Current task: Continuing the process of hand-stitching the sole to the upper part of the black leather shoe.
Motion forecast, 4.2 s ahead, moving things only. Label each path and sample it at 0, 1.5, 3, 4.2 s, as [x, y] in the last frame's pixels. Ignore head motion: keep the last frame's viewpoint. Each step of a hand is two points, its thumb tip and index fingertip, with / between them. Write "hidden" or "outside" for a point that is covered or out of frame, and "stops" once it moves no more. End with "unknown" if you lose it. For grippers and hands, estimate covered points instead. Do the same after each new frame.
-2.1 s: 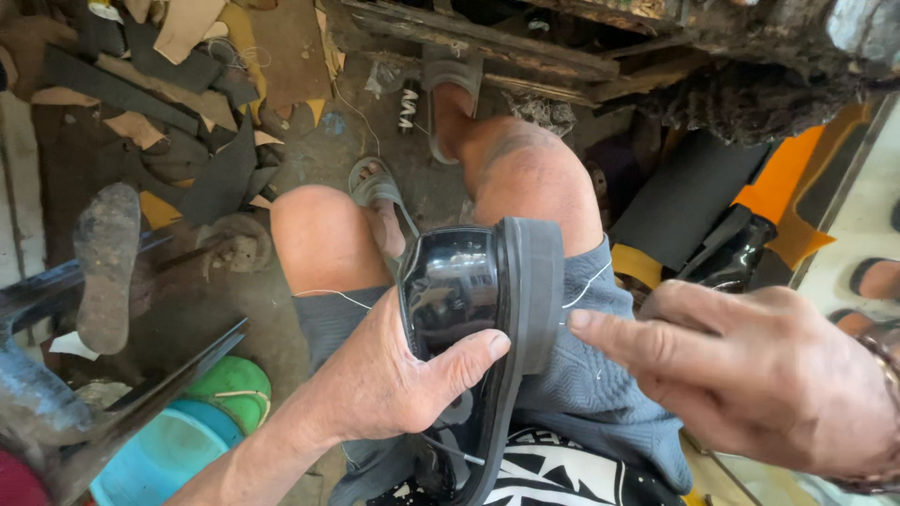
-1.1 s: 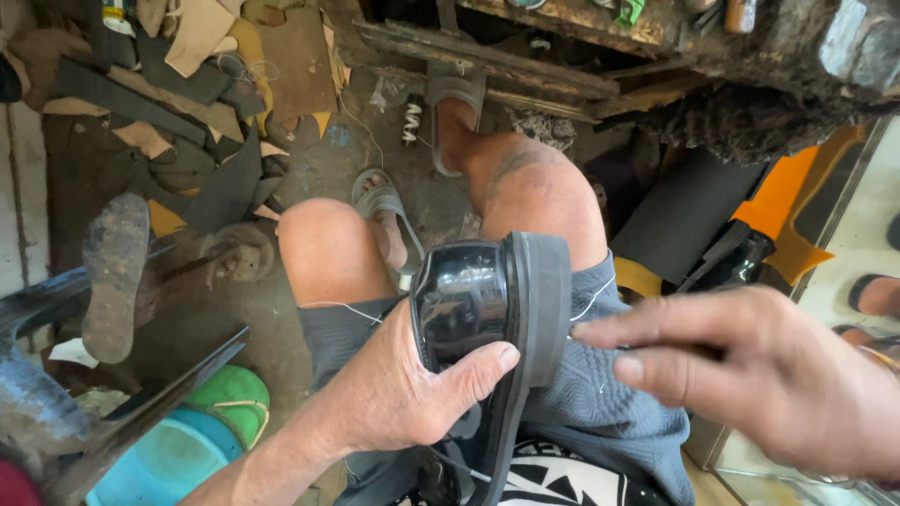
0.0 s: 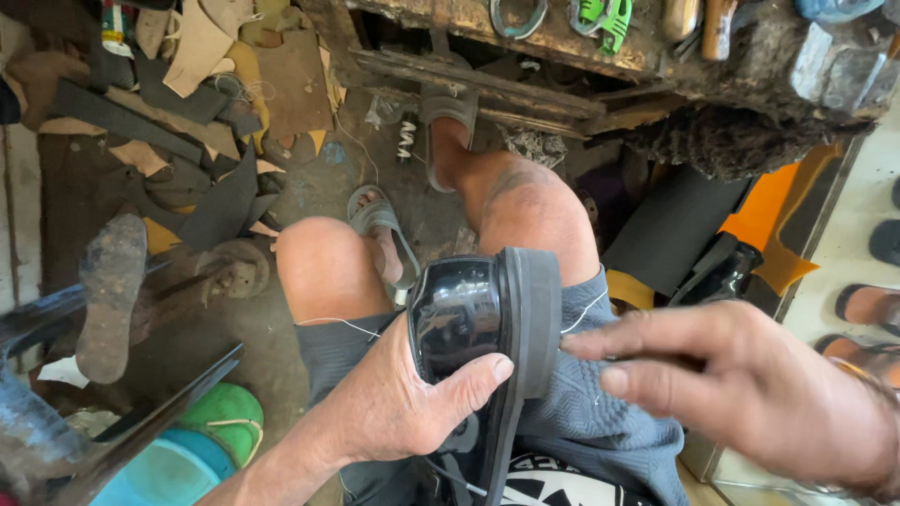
black leather shoe: [481, 387] [500, 398] [509, 435] [489, 395]
wooden-handled stitching awl: [654, 360] [673, 378] [633, 345] [637, 374]
white stitching thread: [585, 312] [313, 314] hidden hidden
left hand: [507, 362]/[532, 323] [439, 401]/[448, 357] [490, 396]/[500, 398] [492, 391]/[500, 366]
right hand: [609, 389]/[569, 361] [638, 402]/[605, 361] [610, 381]/[584, 332] [604, 427]/[597, 391]

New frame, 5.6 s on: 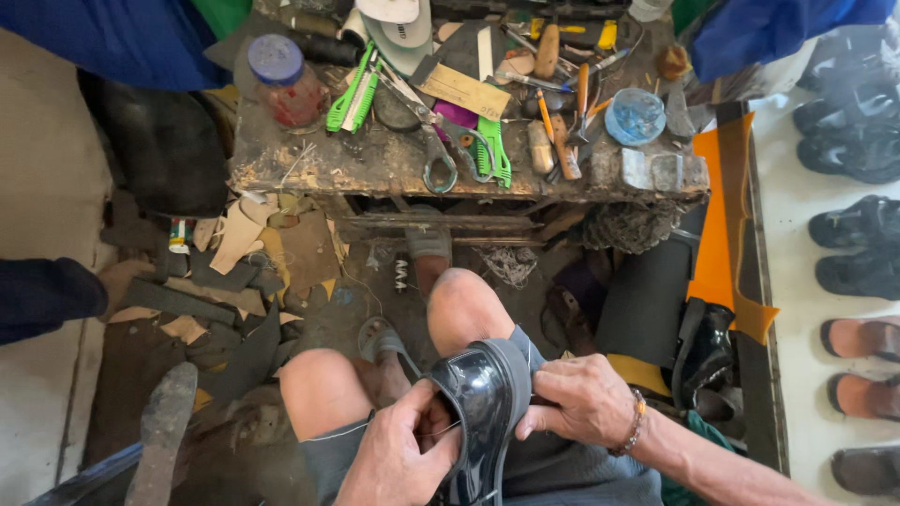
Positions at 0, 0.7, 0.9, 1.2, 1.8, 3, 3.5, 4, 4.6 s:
black leather shoe: [481, 429] [475, 434] [475, 443] [464, 447] [445, 444] [440, 443] [429, 454] [461, 462] [453, 453]
wooden-handled stitching awl: [543, 399] [537, 384] [535, 381] [524, 368] [560, 354] [522, 368] [671, 402] [627, 397] [529, 387]
white stitching thread: [447, 429] [444, 406] [442, 406] [512, 367] [512, 361] [496, 359] [531, 375] [484, 288] [365, 416]
left hand: [463, 438]/[450, 434] [478, 422]/[467, 406] [474, 420]/[464, 404] [456, 412]/[441, 407] [423, 403]/[427, 405] [385, 418]/[373, 445] [361, 399]/[352, 420] [412, 383]/[398, 409] [275, 401]/[275, 442]
right hand: [518, 440]/[561, 410] [517, 422]/[561, 394] [512, 419]/[557, 391] [500, 409]/[545, 381] [552, 371]/[571, 385] [511, 358]/[501, 357] [668, 404]/[667, 409] [483, 462]/[501, 331] [468, 428]/[511, 337]

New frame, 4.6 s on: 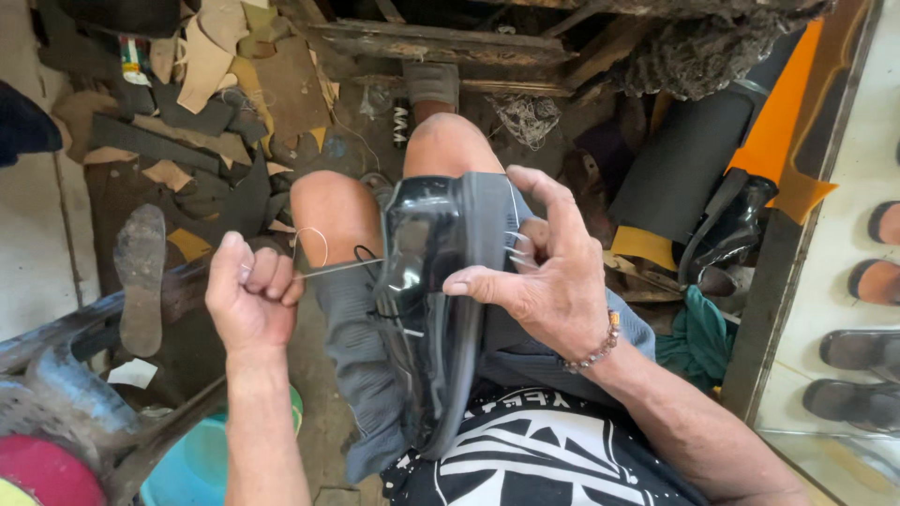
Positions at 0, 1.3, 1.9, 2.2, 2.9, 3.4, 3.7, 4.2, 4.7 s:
black leather shoe: [433, 312] [426, 318] [430, 318] [418, 317] [416, 312] [426, 306] [416, 303] [414, 306] [422, 322]
wooden-handled stitching awl: [532, 246] [510, 267] [522, 271] [646, 248] outside outside hidden hidden hidden
white stitching thread: [337, 267] [338, 291] [527, 218] [527, 242] stops
left hand: [237, 246]/[243, 288] [269, 278]/[266, 301] [254, 295]/[251, 283] [411, 297]/[405, 267] [377, 291]/[386, 274] [400, 285]/[406, 247] [388, 289]/[395, 249] [386, 290]/[394, 255] [405, 295]/[412, 257]
right hand: [452, 288]/[517, 185] [451, 287]/[494, 279] [458, 295]/[501, 276] [622, 209]/[631, 183] outside outside outside outside unknown

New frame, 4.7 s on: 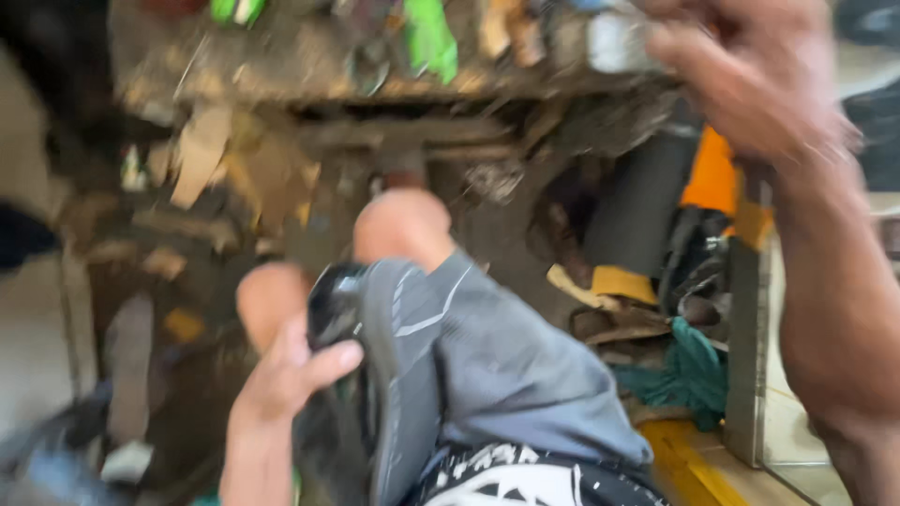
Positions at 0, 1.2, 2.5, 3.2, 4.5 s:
black leather shoe: [377, 382] [376, 372] [388, 372] [378, 361] [395, 315]
wooden-handled stitching awl: hidden [502, 357] [524, 327] [496, 305] [497, 296]
left hand: [357, 358]/[367, 321] [360, 359]/[366, 338] [412, 346]/[424, 296] [401, 330]/[419, 286] [418, 304]/[439, 265]

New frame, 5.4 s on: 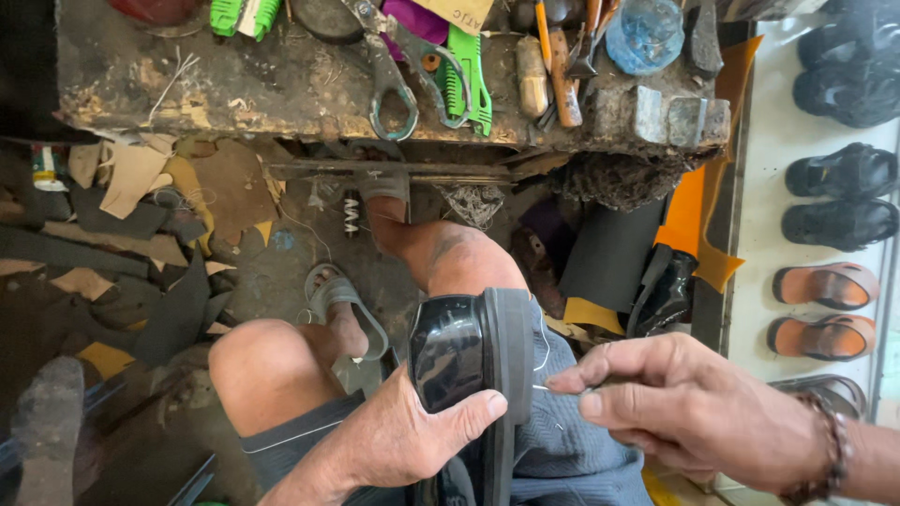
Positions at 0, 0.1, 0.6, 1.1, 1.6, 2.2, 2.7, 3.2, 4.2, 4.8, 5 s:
black leather shoe: [471, 405] [473, 403] [491, 387] [503, 376] [507, 371] [511, 373] [504, 420] outside outside outside outside
wooden-handled stitching awl: [598, 387] [604, 390] [595, 383] [635, 383] [640, 376] [648, 384] [627, 388] [576, 391] [569, 393] [579, 415] [551, 415]
white stitching thread: [544, 351] [544, 351] [544, 351] [544, 351] [544, 351] [544, 351] [474, 397] [387, 454] outside outside outside
left hand: [501, 397]/[520, 362] [504, 397]/[521, 358] [520, 387]/[539, 351] [535, 379]/[553, 344] [538, 371]/[557, 340] [540, 374]/[554, 348] [533, 407]/[535, 365] [353, 483]/outside [449, 486]/[482, 484] outside outside/[481, 497]
right hand: [583, 414]/[546, 406] [588, 417]/[548, 400] [608, 419]/[561, 378] [611, 406]/[573, 380] [607, 398]/[572, 382] [609, 399]/[577, 369] [606, 421]/[573, 389] [559, 425]/[542, 403] [543, 420]/[531, 397] [548, 444]/[533, 431] [518, 463]/[554, 435]

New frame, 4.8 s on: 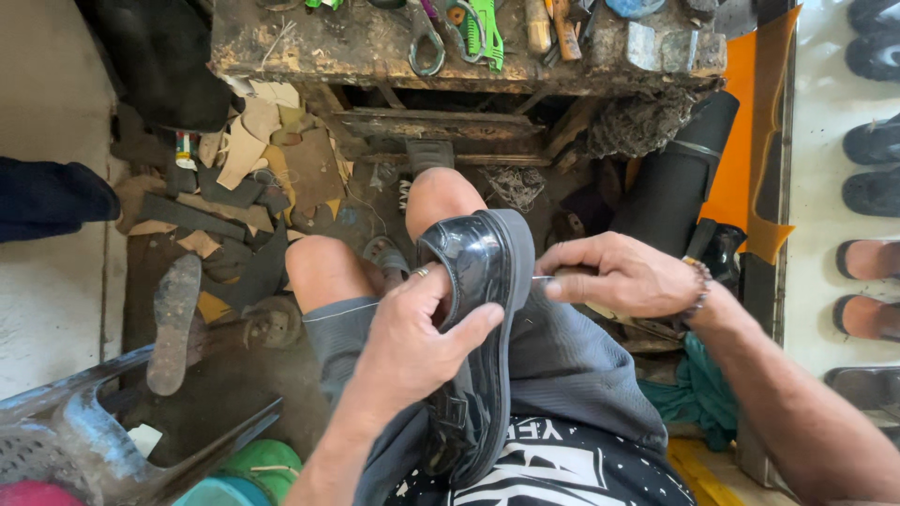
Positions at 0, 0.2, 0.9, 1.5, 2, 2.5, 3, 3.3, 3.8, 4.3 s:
black leather shoe: [471, 344] [473, 347] [458, 342] [449, 328] [446, 337] [443, 341] [440, 332] [437, 330] [414, 335] [403, 332]
wooden-handled stitching awl: [570, 274] [548, 281] [527, 286] [525, 280] [509, 278] [502, 273] [510, 279] [515, 282] [572, 261] [535, 218]
white stitching thread: [345, 309] [346, 310] [340, 304] [339, 298] [340, 306] [340, 304] [331, 303] [329, 303] [501, 247] [466, 250]
left hand: [501, 310]/[476, 310] [482, 304]/[477, 309] [457, 288]/[454, 299] [455, 273]/[451, 290] [441, 278]/[438, 300] [439, 280]/[439, 303] [440, 279]/[435, 307] [441, 274]/[429, 307] [399, 273]/[404, 287] [345, 299]/[358, 290]
right hand: [541, 293]/[533, 294] [517, 313]/[553, 305] [498, 311]/[539, 300] [503, 304]/[543, 296] [487, 308]/[522, 301] [476, 305]/[511, 287] [490, 312]/[521, 295] [496, 311]/[527, 296] [546, 279]/[596, 280] [522, 235]/[522, 220]

